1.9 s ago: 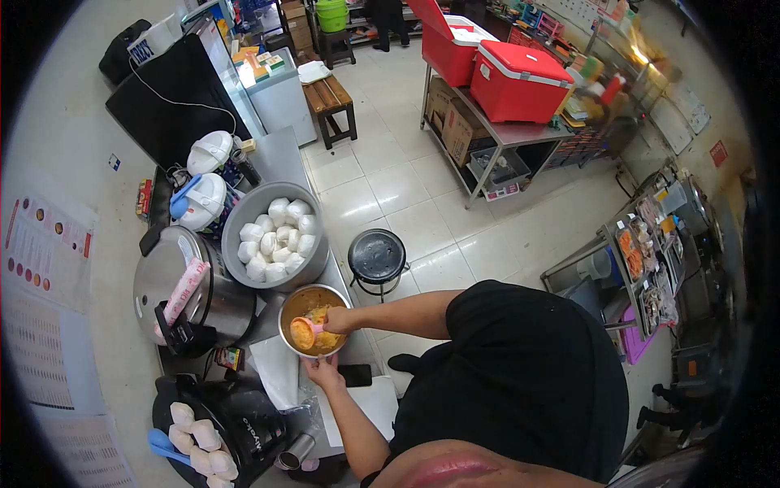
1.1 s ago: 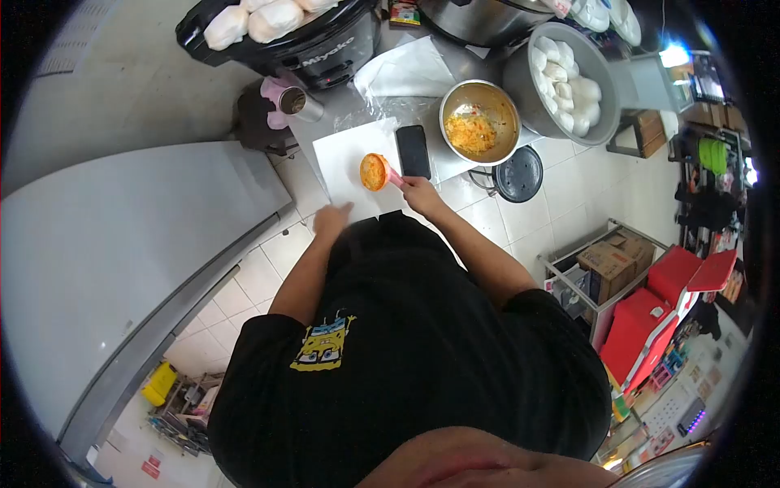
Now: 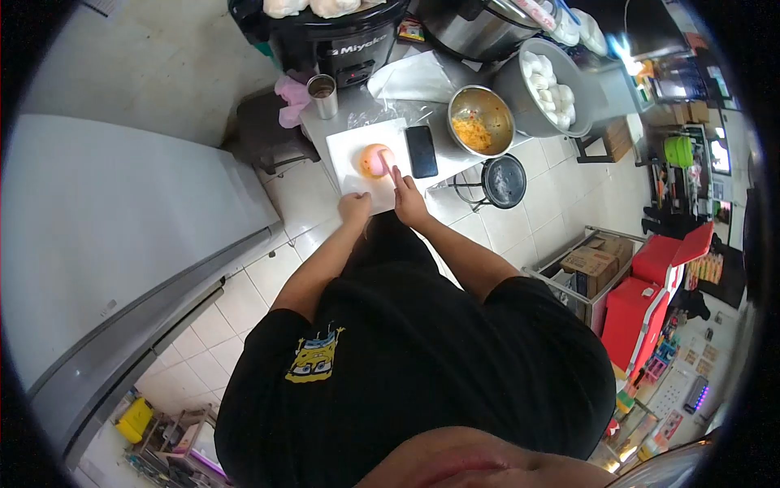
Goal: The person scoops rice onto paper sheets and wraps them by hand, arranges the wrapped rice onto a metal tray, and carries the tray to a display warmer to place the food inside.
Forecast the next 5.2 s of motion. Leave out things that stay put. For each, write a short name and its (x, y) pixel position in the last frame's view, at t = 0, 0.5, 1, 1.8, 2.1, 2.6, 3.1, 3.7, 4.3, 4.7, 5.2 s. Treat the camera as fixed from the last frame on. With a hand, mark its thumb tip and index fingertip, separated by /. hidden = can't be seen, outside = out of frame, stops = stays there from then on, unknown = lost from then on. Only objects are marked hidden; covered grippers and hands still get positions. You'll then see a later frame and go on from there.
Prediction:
pink rice scoop: (379, 161) (473, 134) (464, 112) stops
paper rice wrapper: (372, 165) (373, 165) (370, 164) (369, 181) (367, 177) (368, 179) (371, 177) (369, 170) (363, 178) stops
left hand: (368, 192)/(364, 199) (366, 194)/(366, 196) (377, 203)/(366, 192) (336, 209)/(347, 204) (339, 190)/(340, 188) (336, 167)/(335, 174) (334, 167)/(334, 173) (386, 200)/(380, 173) (371, 182)/(376, 166) (369, 184)/(372, 175) (348, 183)/(351, 175)
right hand: (397, 190)/(395, 162) (479, 131)/(493, 136) (398, 191)/(393, 186) (407, 208)/(398, 206) (397, 181)/(400, 177) (398, 171)/(402, 164) (401, 173)/(404, 162) (399, 159)/(402, 151) (382, 161)/(381, 159) (386, 188)/(383, 182) (391, 184)/(389, 184)

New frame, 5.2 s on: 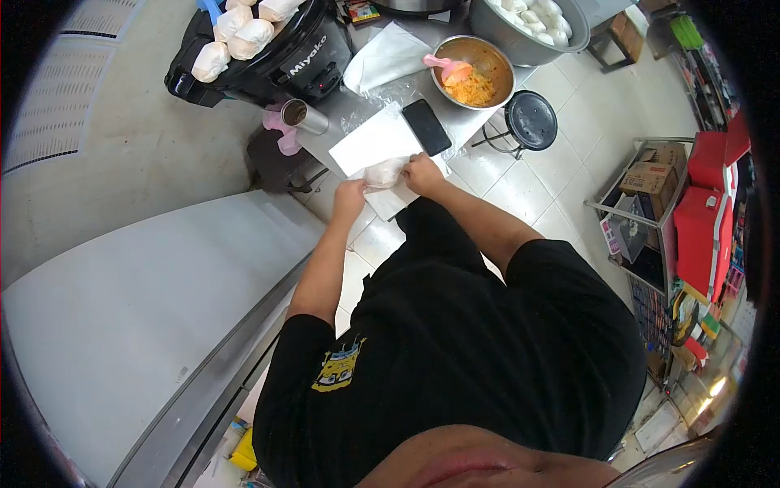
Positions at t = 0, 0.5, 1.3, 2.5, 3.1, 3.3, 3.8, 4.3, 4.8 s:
pink rice scoop: (451, 70) (451, 70) (451, 70) (451, 70) (451, 70) (451, 70) (451, 70) (462, 65) (473, 60)
paper rice wrapper: (385, 174) (382, 176) (383, 174) (375, 121) (412, 148) (415, 139) (220, 6) (213, 22) (215, 21)
left hand: (365, 187)/(365, 178) (369, 186)/(363, 180) (372, 176)/(370, 181) (381, 144)/(361, 118) (418, 166)/(417, 130) (412, 162)/(420, 119) (239, 2)/outside (220, 2)/(210, 10) (443, 88)/(427, 89)
right hand: (406, 172)/(405, 172) (404, 165)/(404, 162) (387, 159)/(396, 158) (404, 105)/(370, 103) (404, 146)/(392, 140) (396, 146)/(393, 132) (462, 112)/(458, 114) (433, 63)/(427, 58) (495, 67)/(497, 60)

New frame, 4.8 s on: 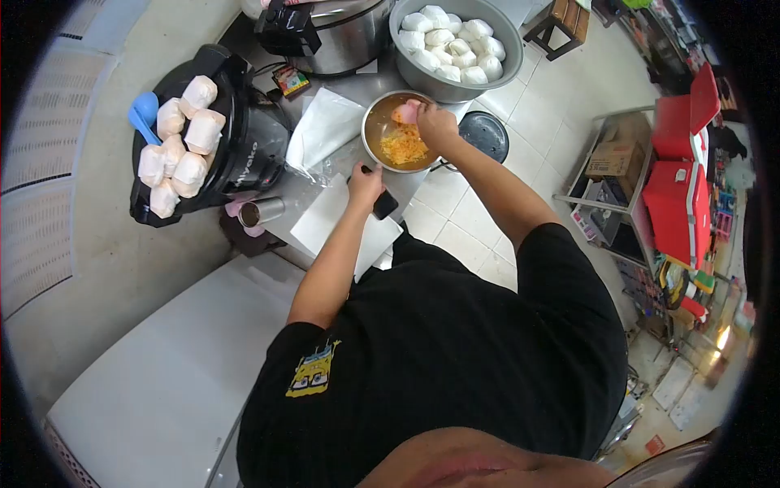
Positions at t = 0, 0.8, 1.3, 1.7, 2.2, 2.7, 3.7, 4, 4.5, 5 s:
pink rice scoop: (406, 113) (398, 138) (419, 132) (401, 143) (392, 136) (406, 146) (400, 146) (409, 154) (397, 160) (408, 139)
steel mixing bowl: (402, 132) (415, 124) (403, 136) (410, 132) (405, 137) (398, 145) (402, 165) (408, 157) (411, 152) (395, 145)
left hand: (378, 161)/(364, 160) (388, 148)/(384, 144) (387, 156)/(380, 151) (397, 151)/(390, 147) (388, 153)/(381, 148) (375, 160)/(365, 156) (385, 166)/(374, 163) (391, 147)/(383, 142) (395, 148)/(385, 145) (368, 167)/(364, 159)
right hand: (426, 122)/(428, 113) (401, 150)/(408, 148) (429, 134)/(438, 141) (405, 159)/(414, 155) (411, 147)/(412, 158) (427, 155)/(429, 166) (422, 153)/(425, 163) (424, 153)/(430, 152) (410, 172)/(409, 169) (420, 149)/(422, 161)

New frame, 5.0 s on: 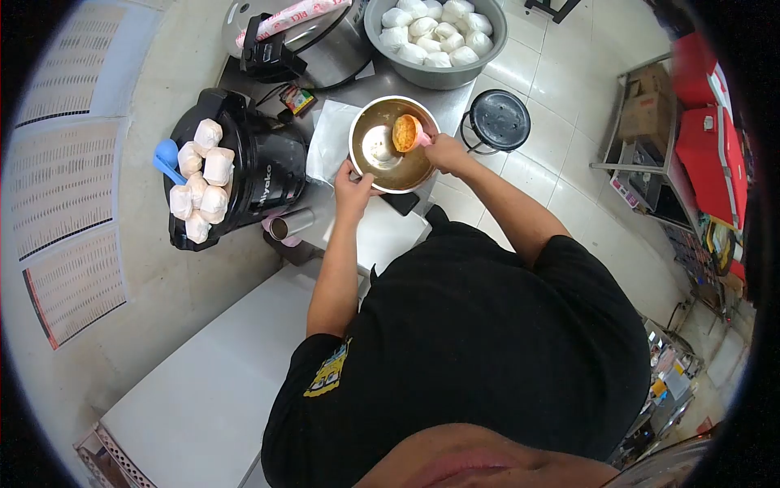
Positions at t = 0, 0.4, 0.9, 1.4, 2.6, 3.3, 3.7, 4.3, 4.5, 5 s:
pink rice scoop: (408, 134) (381, 155) (396, 159) (390, 130) (400, 152) (362, 227) (367, 237) (400, 156) (390, 154) (398, 138)
left hand: (372, 169)/(366, 163) (380, 167)/(368, 168) (370, 163)/(358, 167) (380, 172)/(368, 174) (381, 169)/(379, 168) (372, 263)/(338, 254) (370, 268)/(343, 260) (384, 261)/(383, 266) stops
right hand: (422, 142)/(427, 153) (399, 168)/(402, 167) (414, 169)/(413, 177) (408, 143)/(409, 150) (424, 163)/(419, 171) (388, 235)/(372, 218) (405, 250)/(376, 239) (411, 185)/(405, 162) (391, 178)/(388, 162) (389, 205)/(401, 174)

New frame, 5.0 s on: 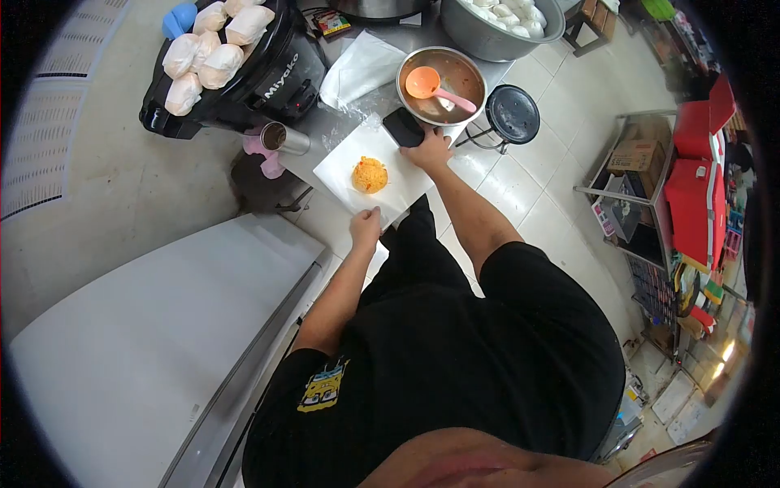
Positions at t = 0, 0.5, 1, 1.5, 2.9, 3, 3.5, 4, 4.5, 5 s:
left hand: (378, 204)/(379, 214) (367, 207)/(370, 206) (403, 239)/(383, 215) (358, 218)/(345, 201) (337, 177)/(334, 173) (338, 178)/(333, 176) (335, 174)/(332, 175) (389, 211)/(380, 185) (391, 203)/(379, 177) (377, 197)/(378, 173)
right hand: (404, 147)/(425, 120) (398, 190)/(409, 154) (408, 193)/(397, 188) (413, 207)/(400, 199) (394, 172)/(401, 157) (395, 171)/(403, 158) (405, 170)/(413, 163) (398, 159)/(399, 148) (376, 149)/(369, 139) (375, 143)/(372, 141)

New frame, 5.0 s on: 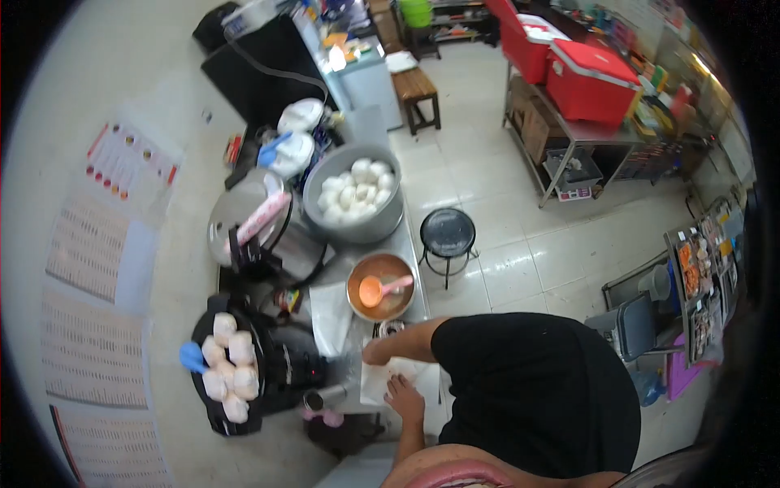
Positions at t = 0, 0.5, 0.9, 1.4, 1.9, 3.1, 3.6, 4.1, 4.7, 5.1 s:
paper rice wrapper: (392, 379) (395, 380) (399, 379) (395, 381) (399, 381) (375, 365) (372, 380) (388, 411) (504, 424) (532, 417)
left hand: (412, 385)/(399, 372) (401, 387)/(399, 387) (404, 395)/(400, 388) (389, 391)/(379, 386) (402, 396)/(394, 392) (378, 376)/(376, 379) (384, 398)/(369, 378) (388, 423)/(378, 411) (512, 437)/(526, 418) (538, 428)/(553, 404)
right hand: (381, 356)/(378, 355) (405, 378)/(402, 376) (421, 372)/(408, 369) (403, 358)/(393, 355) (417, 372)/(408, 364) (380, 368)/(374, 357) (365, 380)/(361, 375) (399, 404)/(390, 392) (502, 409)/(494, 404) (535, 399)/(521, 399)

